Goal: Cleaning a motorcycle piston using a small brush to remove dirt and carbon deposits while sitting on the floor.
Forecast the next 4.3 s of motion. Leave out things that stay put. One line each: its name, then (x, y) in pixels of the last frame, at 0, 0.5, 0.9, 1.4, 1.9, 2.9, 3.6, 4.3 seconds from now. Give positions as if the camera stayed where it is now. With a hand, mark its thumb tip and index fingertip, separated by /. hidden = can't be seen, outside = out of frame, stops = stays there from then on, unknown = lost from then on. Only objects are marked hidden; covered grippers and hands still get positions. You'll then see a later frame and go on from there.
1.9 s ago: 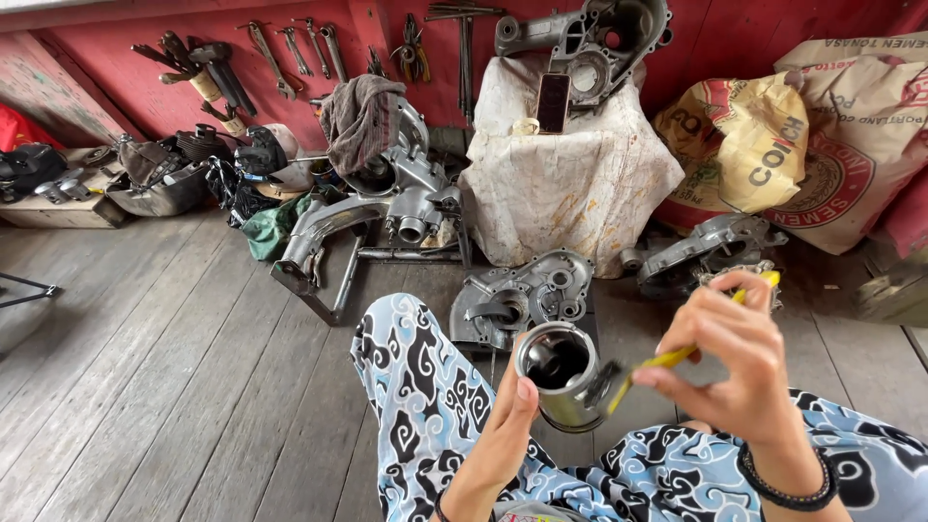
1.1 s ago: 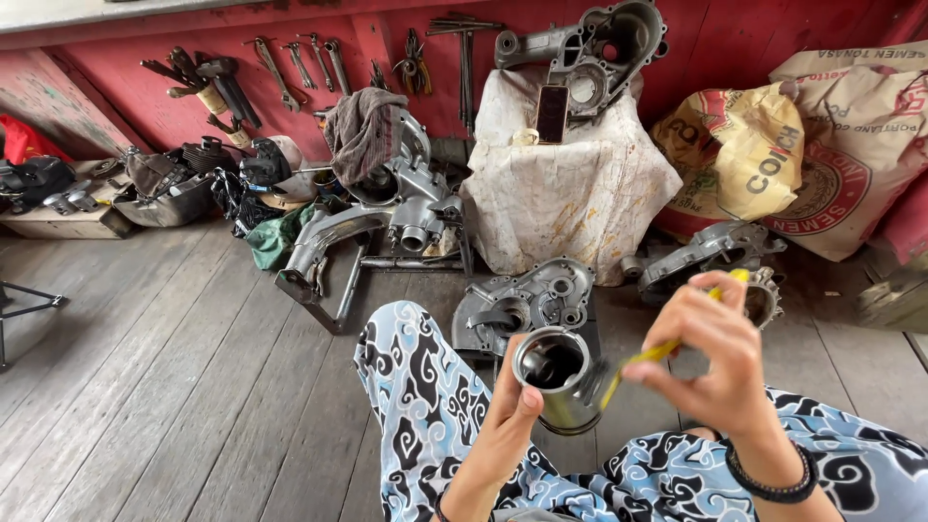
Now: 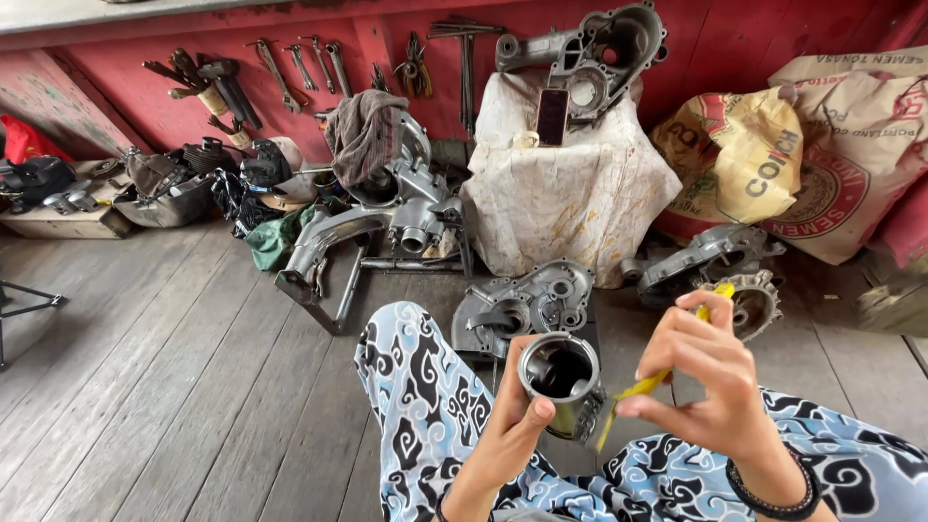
silver metal piston: (563, 381) (565, 384) (558, 382) (559, 379) (557, 377) (554, 381) (542, 370) (535, 372)
small yellow-handled brush: (658, 376) (672, 359) (671, 363) (660, 376) (681, 351) (666, 361) (652, 362) (648, 363)
left hand: (553, 398)/(560, 345) (553, 397)/(560, 345) (555, 398)/(549, 343) (559, 392)/(545, 338) (560, 394)/(546, 338) (541, 397)/(542, 341) (518, 379)/(535, 331) (533, 391)/(528, 333)
right hand: (608, 411)/(647, 392) (617, 388)/(653, 381) (614, 393)/(651, 381) (603, 405)/(644, 393) (623, 373)/(661, 368) (617, 387)/(653, 379) (609, 391)/(647, 375) (601, 393)/(640, 379)

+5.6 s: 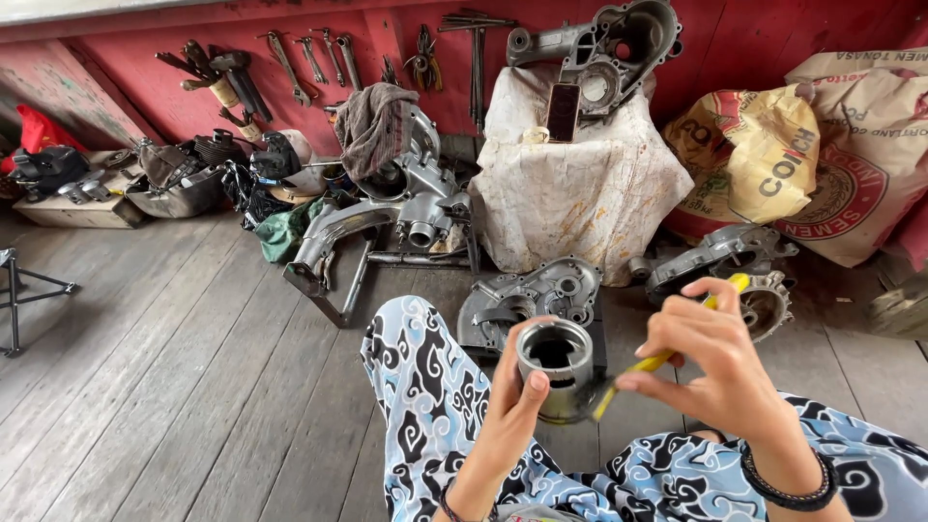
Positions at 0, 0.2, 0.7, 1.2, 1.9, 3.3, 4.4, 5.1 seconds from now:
small yellow-handled brush: (664, 354) (664, 343) (666, 338) (650, 361) (646, 363) (648, 359) (657, 360) (677, 338)
left hand: (545, 368)/(556, 324) (546, 373)/(556, 326) (547, 375)/(557, 324) (521, 351)/(552, 323) (536, 368)/(537, 317) (560, 401)/(541, 330) (565, 400)/(540, 331) (567, 398)/(549, 330)
right hand: (616, 385)/(657, 366) (612, 374)/(643, 356) (623, 370)/(651, 351) (613, 395)/(648, 371) (599, 396)/(640, 380) (609, 400)/(640, 375) (608, 398)/(639, 378) (632, 366)/(661, 354)

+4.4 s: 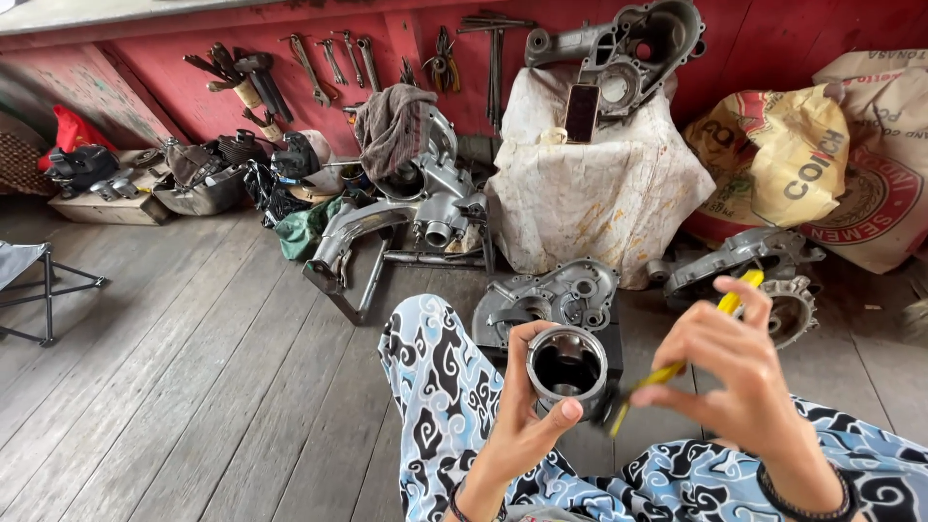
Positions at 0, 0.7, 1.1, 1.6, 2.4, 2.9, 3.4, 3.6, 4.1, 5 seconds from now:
silver metal piston: (568, 373) (578, 377) (586, 391) (586, 395) (581, 383) (581, 381) (578, 378) (574, 372) (566, 366) (559, 362)
small yellow-handled brush: (679, 364) (699, 342) (699, 352) (703, 344) (691, 359) (688, 365) (691, 353) (700, 343) (669, 370) (668, 365)
left hand: (584, 401)/(559, 331) (586, 399)/(568, 330) (585, 411)/(586, 346) (577, 414)/(589, 348) (579, 404)/(578, 340) (578, 399)/(579, 337) (575, 395)/(573, 333) (581, 393)/(567, 331) (585, 390)/(555, 324) (554, 371)/(553, 314)
right hand: (627, 401)/(659, 382) (653, 369)/(682, 358) (651, 385)/(684, 375) (662, 368)/(695, 364) (641, 391)/(680, 377) (636, 397)/(671, 381) (639, 378)/(676, 372) (648, 369)/(685, 359) (617, 405)/(655, 387) (612, 397)/(649, 383)

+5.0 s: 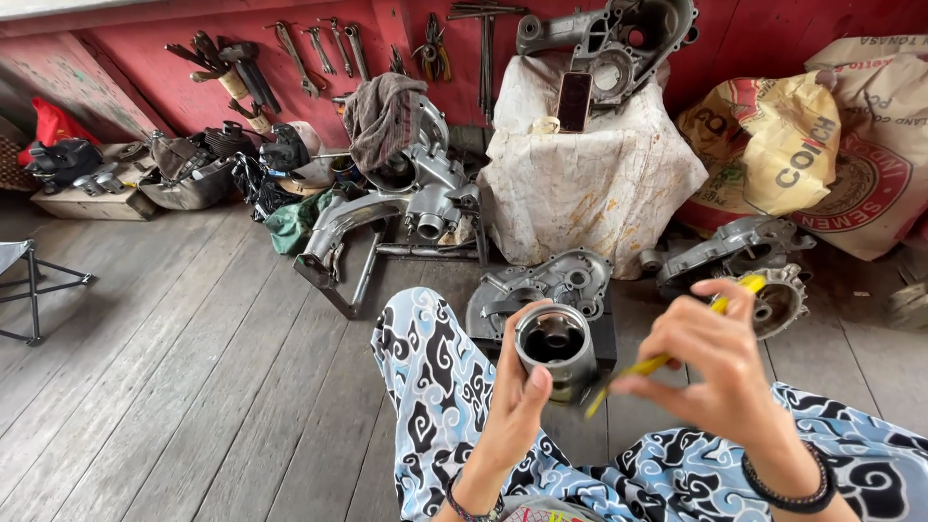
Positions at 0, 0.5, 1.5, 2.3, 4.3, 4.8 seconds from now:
small yellow-handled brush: (664, 355) (649, 363) (675, 333) (656, 333) hidden hidden
left hand: (550, 363)/(549, 306) (550, 364)/(552, 304) (560, 382)/(542, 312) (561, 363)/(531, 303) unknown
right hand: (608, 388)/(645, 374) (599, 398)/(640, 379) (626, 358)/(659, 346) (603, 371)/(637, 354) unknown

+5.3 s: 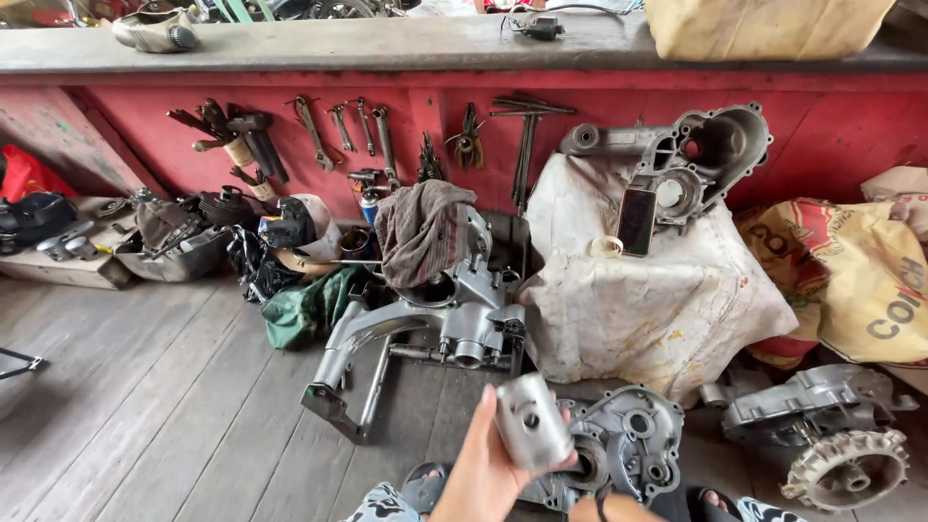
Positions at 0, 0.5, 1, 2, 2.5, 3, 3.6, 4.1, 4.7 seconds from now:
silver metal piston: (532, 423) (488, 381) (485, 338) (490, 352) (479, 345) (479, 358) (473, 345) (479, 357) (492, 357)
small yellow-handled brush: hidden (607, 372) (553, 336) (565, 358) (550, 357) (545, 364) (548, 353) (550, 360) (542, 370)
left hand: (486, 389)/(537, 384) (461, 356)/(494, 355) (460, 310)/(487, 310) (483, 344)/(494, 326) (474, 339)/(486, 323) (450, 340)/(487, 334) (470, 343)/(476, 332) (466, 334)/(494, 336) (476, 342)/(491, 334)
right hand: outside (610, 384)/(602, 383) (528, 354)/(548, 348) (531, 378)/(553, 371) (522, 376)/(543, 367) (514, 384)/(536, 372) (510, 377)/(535, 370) (511, 385)/(535, 375) (509, 387)/(535, 377)

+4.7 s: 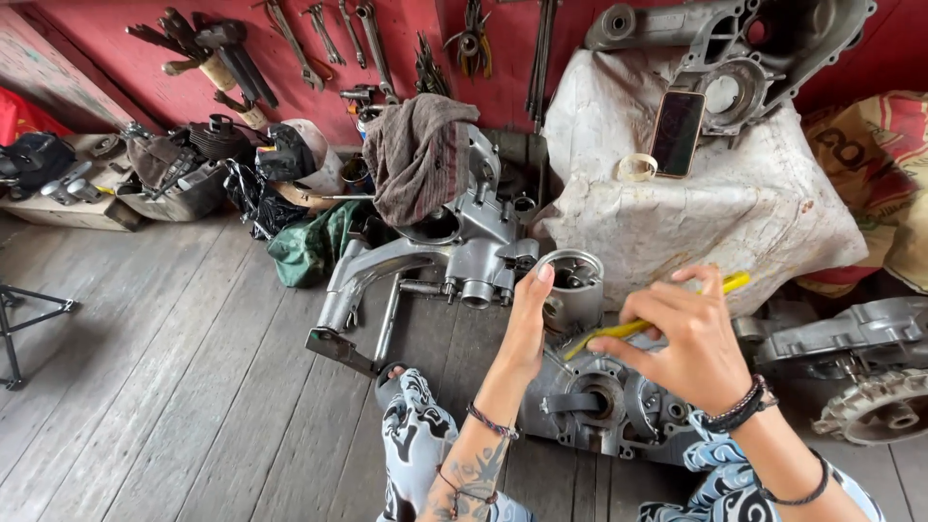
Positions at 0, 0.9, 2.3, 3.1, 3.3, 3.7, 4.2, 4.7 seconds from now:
small yellow-handled brush: (648, 320) (681, 299) (685, 307) (679, 312) (683, 312) (666, 326) (680, 316) (682, 317)
left hand: (552, 271)/(569, 259) (569, 281)/(570, 251) (578, 285)/(582, 260) (557, 286)/(576, 261) (561, 288)/(576, 262) (564, 286)/(574, 259) (601, 298)/(579, 282) (598, 294)/(587, 282)
right hand: (597, 337)/(636, 329) (617, 321)/(654, 319) (617, 326)/(653, 326) (612, 338)/(651, 333) (616, 335)/(655, 334) (605, 338)/(649, 338) (621, 336)/(662, 327) (623, 336)/(663, 328)

